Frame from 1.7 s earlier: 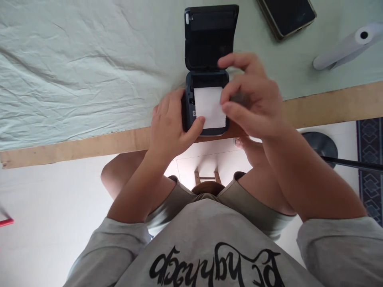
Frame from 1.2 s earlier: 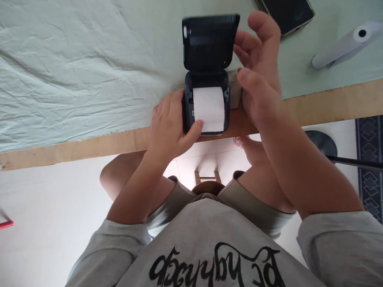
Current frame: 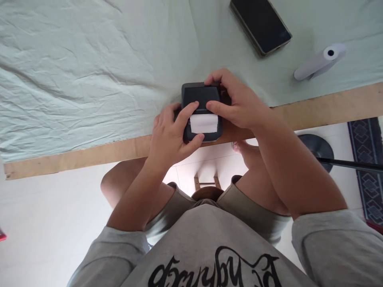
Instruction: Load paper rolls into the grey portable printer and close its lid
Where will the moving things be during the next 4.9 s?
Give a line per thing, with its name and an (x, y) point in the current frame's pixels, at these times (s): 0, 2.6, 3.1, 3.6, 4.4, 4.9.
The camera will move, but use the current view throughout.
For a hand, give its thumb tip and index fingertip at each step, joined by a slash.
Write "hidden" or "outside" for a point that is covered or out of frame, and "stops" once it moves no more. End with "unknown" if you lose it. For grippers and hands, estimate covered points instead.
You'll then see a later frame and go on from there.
left hand: (207, 135)/(196, 103) (204, 136)/(196, 104) (205, 136)/(196, 105) (205, 136)/(196, 105) (206, 146)/(188, 102) (207, 146)/(188, 105)

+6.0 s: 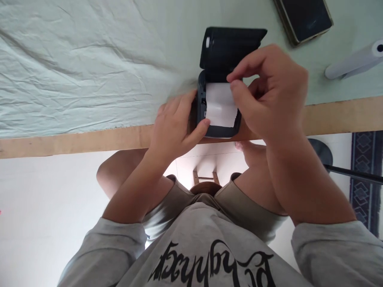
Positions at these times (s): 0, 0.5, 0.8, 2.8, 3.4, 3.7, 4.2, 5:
paper roll with wide core: (220, 100) (220, 98) (221, 98) (286, 65) stops
paper roll with narrow core: (354, 61) (354, 61) (354, 61) hidden (357, 60) (359, 60) (275, 101) (228, 70)
left hand: (209, 120)/(203, 93) (203, 120)/(203, 92) (198, 123)/(203, 92) (206, 121)/(206, 92) (207, 121)/(206, 92) (207, 122)/(208, 92) (206, 121)/(202, 92) (206, 118)/(205, 90)
right hand: (236, 85)/(233, 84) (230, 95)/(218, 85) (230, 98)/(217, 87) unknown

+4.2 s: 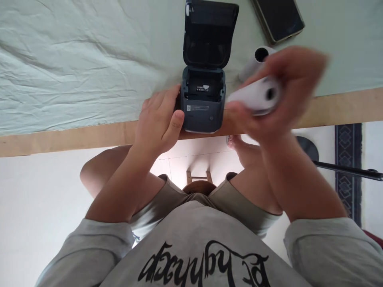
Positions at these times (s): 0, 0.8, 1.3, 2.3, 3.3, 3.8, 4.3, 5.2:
paper roll with narrow core: (254, 96) (205, 65) (198, 87) (203, 100) (207, 98) stops
left hand: (185, 113)/(185, 88) (185, 110)/(187, 86) (184, 91)/(185, 82) (199, 108)/(188, 62) (200, 109)/(200, 77) (202, 138)/(194, 79) (205, 138)/(188, 86) (206, 133)/(192, 79)
right hand: (211, 107)/(223, 74) (207, 81)/(208, 69) (206, 92)/(209, 95) (242, 52)/(242, 27) (204, 95)/(240, 94) (219, 90)/(234, 107) (207, 105)/(229, 110) (215, 84)/(243, 101)

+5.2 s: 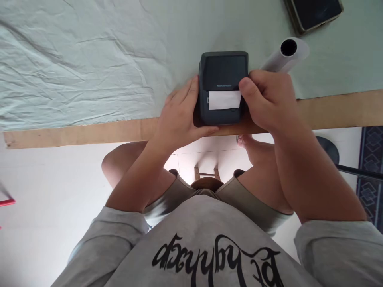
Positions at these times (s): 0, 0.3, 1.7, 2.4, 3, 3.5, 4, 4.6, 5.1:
paper roll with narrow core: (224, 100) (224, 100) (224, 100) (224, 100) (221, 85) hidden hidden (324, 37) (324, 37)
left hand: (220, 132)/(208, 75) (224, 132)/(210, 73) (221, 118)/(208, 80) (212, 111)/(205, 80) (213, 111)/(203, 81) (200, 106)/(203, 81) stops
right hand: (233, 81)/(262, 99) (236, 80)/(263, 100) (232, 90)/(255, 97) (238, 52)/(246, 53) (231, 85)/(218, 72) unknown

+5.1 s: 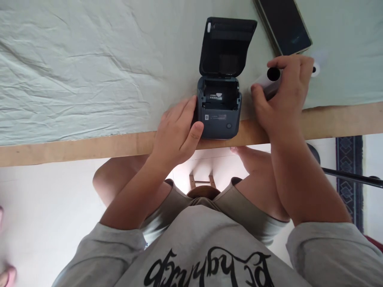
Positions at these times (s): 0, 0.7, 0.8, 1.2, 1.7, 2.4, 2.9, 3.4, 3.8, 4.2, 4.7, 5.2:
paper roll with wide core: (267, 81) (255, 91) (259, 87) (228, 84) (221, 82) (221, 102) (220, 108) (221, 110) (221, 120) stops
left hand: (204, 126)/(201, 98) (204, 126)/(204, 98) (205, 126)/(205, 98) (210, 130)/(203, 99) (210, 130)/(201, 100) (209, 127)/(202, 100) (215, 120)/(200, 101) (212, 124)/(201, 101) (215, 123)/(202, 101) (216, 119)/(203, 100) (216, 119)/(202, 99) (201, 107)/(194, 97)
right hand: (256, 91)/(264, 67) (248, 101)/(251, 81) (252, 98)/(257, 71) (231, 94)/(225, 83) (222, 90)/(228, 91) (223, 115)/(230, 115) (234, 108)/(233, 111) (246, 77)/(250, 70) (244, 77)/(248, 67) (223, 97)/(227, 81) (225, 98)/(226, 83) (225, 98)/(225, 84)

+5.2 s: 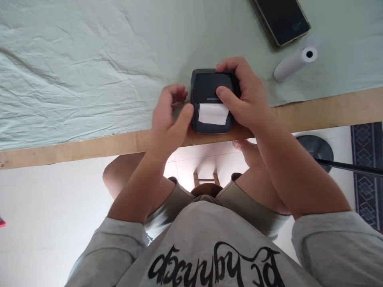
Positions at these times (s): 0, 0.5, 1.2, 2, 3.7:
left hand: (191, 102)/(186, 94) (172, 95)/(174, 93) (162, 85)/(166, 101) (169, 106)/(174, 108) unknown

